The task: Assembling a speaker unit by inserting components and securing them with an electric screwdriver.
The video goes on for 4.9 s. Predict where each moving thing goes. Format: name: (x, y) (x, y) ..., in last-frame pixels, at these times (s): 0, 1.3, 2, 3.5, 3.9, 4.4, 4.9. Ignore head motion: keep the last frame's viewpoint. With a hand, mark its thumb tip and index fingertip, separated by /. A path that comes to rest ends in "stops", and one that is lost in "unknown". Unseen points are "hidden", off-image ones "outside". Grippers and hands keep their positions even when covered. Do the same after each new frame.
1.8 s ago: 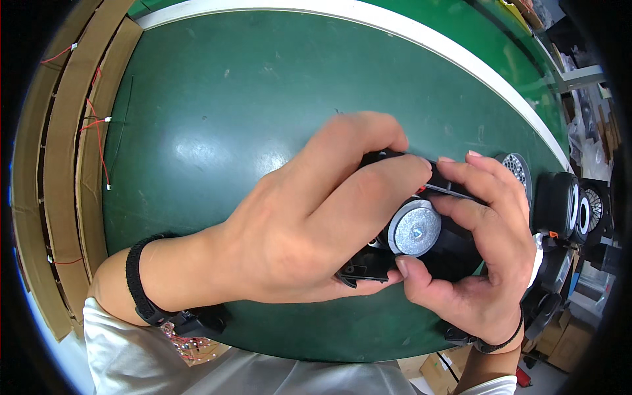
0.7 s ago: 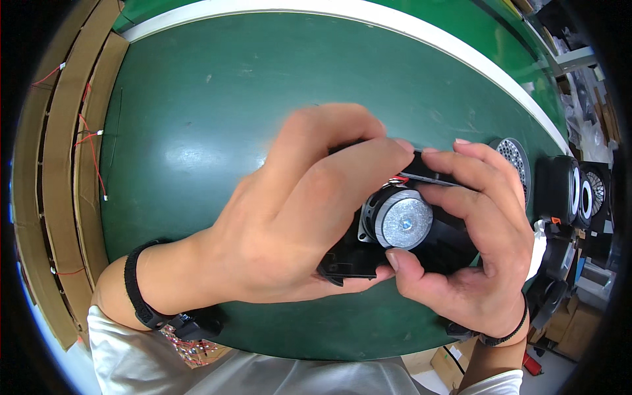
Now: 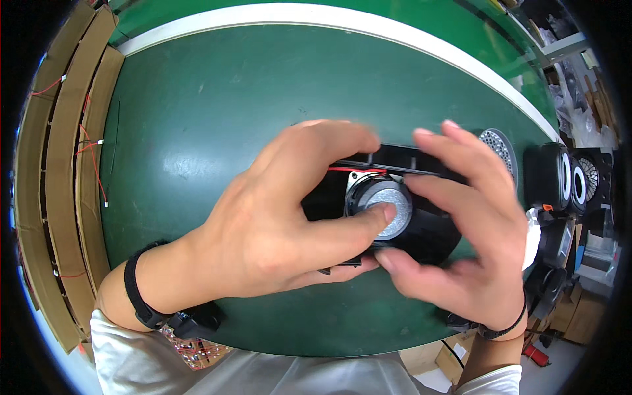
black speaker housing with silver driver: (380, 204) (366, 200) (383, 203) (388, 205) (397, 206) (374, 200) (373, 200)
dark gray electric screwdriver: hidden (589, 158) (600, 254) (529, 308) (606, 239) (599, 168) (594, 165)
left hand: (360, 259)/(386, 216) (339, 261)/(360, 209) (343, 257)/(376, 210) (356, 251)/(387, 213) (358, 258)/(389, 224) (345, 253)/(368, 215) (342, 256)/(371, 215)
right hand: (420, 246)/(438, 186) (589, 129)/(586, 113) unknown

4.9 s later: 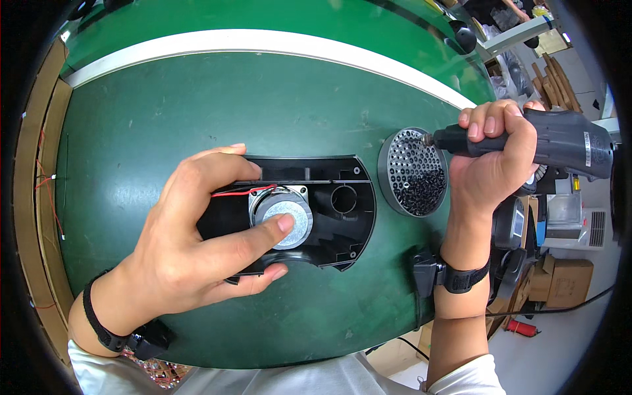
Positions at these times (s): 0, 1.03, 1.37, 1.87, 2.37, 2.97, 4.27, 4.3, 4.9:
black speaker housing with silver driver: (284, 212) (298, 213) (301, 217) (299, 220) (301, 219) (299, 215) (281, 235) stops
dark gray electric screwdriver: (528, 140) (532, 260) (494, 315) (491, 321) (467, 345) (467, 345) (516, 274) (509, 272) (430, 282)
left hand: (267, 268)/(281, 226) (287, 279)/(294, 234) (305, 302)/(310, 281) (306, 305)/(312, 290) (301, 290)/(312, 280) (299, 298)/(294, 277) (270, 288)/(287, 245) (269, 290)/(286, 245) (265, 295)/(283, 251)
right hand: (516, 112)/(520, 99) (600, 274)/(598, 241) (561, 357)/(553, 328) (551, 365)/(555, 323) unknown

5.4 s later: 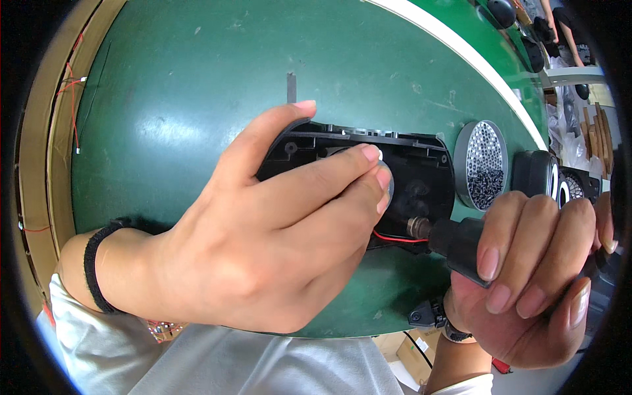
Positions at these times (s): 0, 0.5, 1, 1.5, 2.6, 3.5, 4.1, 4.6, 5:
black speaker housing with silver driver: (357, 186) (366, 185) (353, 173) (360, 196) hidden hidden hidden hidden hidden
black speaker housing with silver driver: hidden hidden hidden (540, 23) (540, 23) (540, 23) (518, 26) (519, 5) outside
dark gray electric screwdriver: (509, 259) (503, 264) (553, 255) hidden hidden hidden hidden hidden hidden
left hand: (325, 245)/(357, 211) (347, 222)/(360, 214) (318, 232)/(355, 196) (328, 242)/(366, 200) (309, 82)/(290, 16) (302, 96)/(314, 56) (312, 107)/(322, 71) (312, 111)/(330, 75) (284, 83)/(299, 14)
right hand: (582, 284)/(596, 223) (574, 292)/(590, 243) (593, 271)/(605, 199) unknown

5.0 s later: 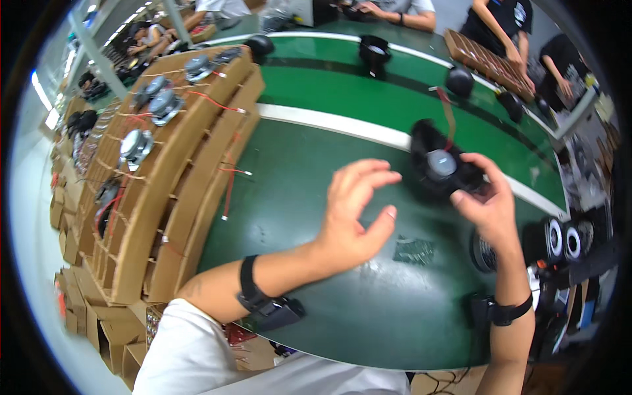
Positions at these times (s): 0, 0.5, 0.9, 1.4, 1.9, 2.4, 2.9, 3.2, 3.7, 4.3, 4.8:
black speaker housing with silver driver: (446, 165) (424, 246) (423, 253) (424, 255) (419, 256) (419, 256) (421, 254) (419, 253) (407, 248) (402, 249) (407, 251)
dark gray electric screwdriver: (583, 269) hidden hidden hidden hidden hidden hidden hidden (549, 217) (535, 215) (529, 237)
left hand: (387, 213)/(397, 182) (401, 275)/(418, 236) (404, 282)/(418, 231) (404, 286)/(420, 236) (399, 284)/(424, 255) (398, 283)/(422, 257) (401, 279)/(425, 258) (394, 284)/(419, 258) (382, 277)/(406, 251) (378, 280)/(401, 250) (387, 279)/(412, 249)
right hand: (457, 198)/(467, 158) (434, 293)/(441, 240) (427, 276)/(439, 244) (427, 275)/(440, 244) (427, 276)/(439, 242) (428, 276)/(439, 243) (430, 275)/(441, 244) (530, 282)/(544, 260) (569, 197)/(566, 187) (546, 194)/(546, 188) (584, 236)/(585, 241)

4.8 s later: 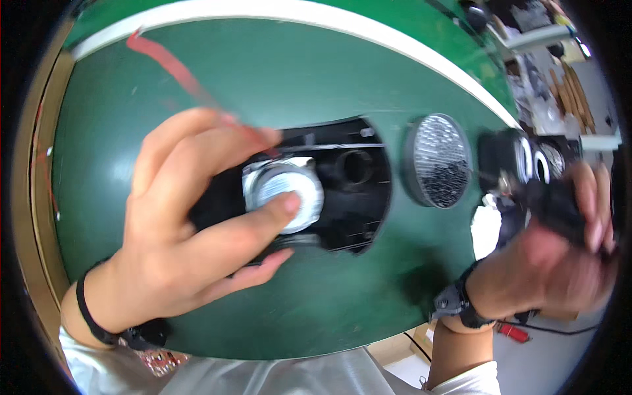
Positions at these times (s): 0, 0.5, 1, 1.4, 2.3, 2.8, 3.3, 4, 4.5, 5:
black speaker housing with silver driver: (289, 190) (300, 196) (309, 194) (307, 196) (293, 192) (291, 192) (300, 205) (279, 193) (283, 196) (289, 199)
dark gray electric screwdriver: (568, 212) (512, 249) (500, 244) (492, 231) (501, 224) (548, 227) (563, 223) (544, 171) (539, 159) (565, 237)
left hand: (260, 251)/(287, 199) (275, 234)/(310, 194) (278, 229)/(299, 200) (282, 229)/(293, 198) (262, 243)/(283, 201) (242, 246)/(283, 214) (292, 306)/(281, 233) (255, 262)/(287, 192) (250, 257)/(288, 199) (253, 259)/(290, 198)

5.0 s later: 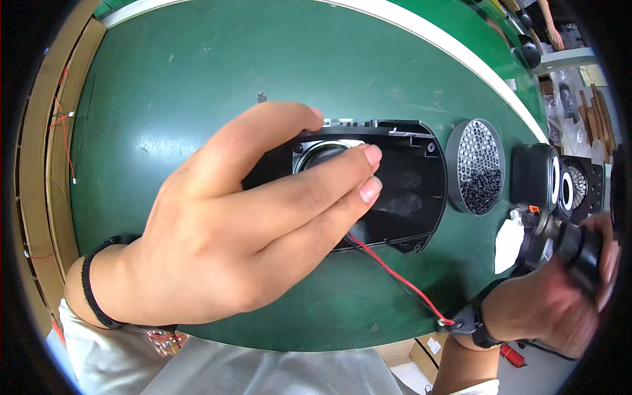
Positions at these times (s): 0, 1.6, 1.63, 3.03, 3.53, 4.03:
black speaker housing with silver driver: (346, 186) (216, 236) (231, 238) (427, 253) outside outside
dark gray electric screwdriver: (583, 259) (525, 228) (527, 230) hidden hidden hidden
left hand: (293, 247)/(351, 184) (312, 223)/(358, 188) (310, 231)/(358, 192) (219, 77)/(271, 5) (307, 97)/(294, 35) (324, 117)/(310, 48)

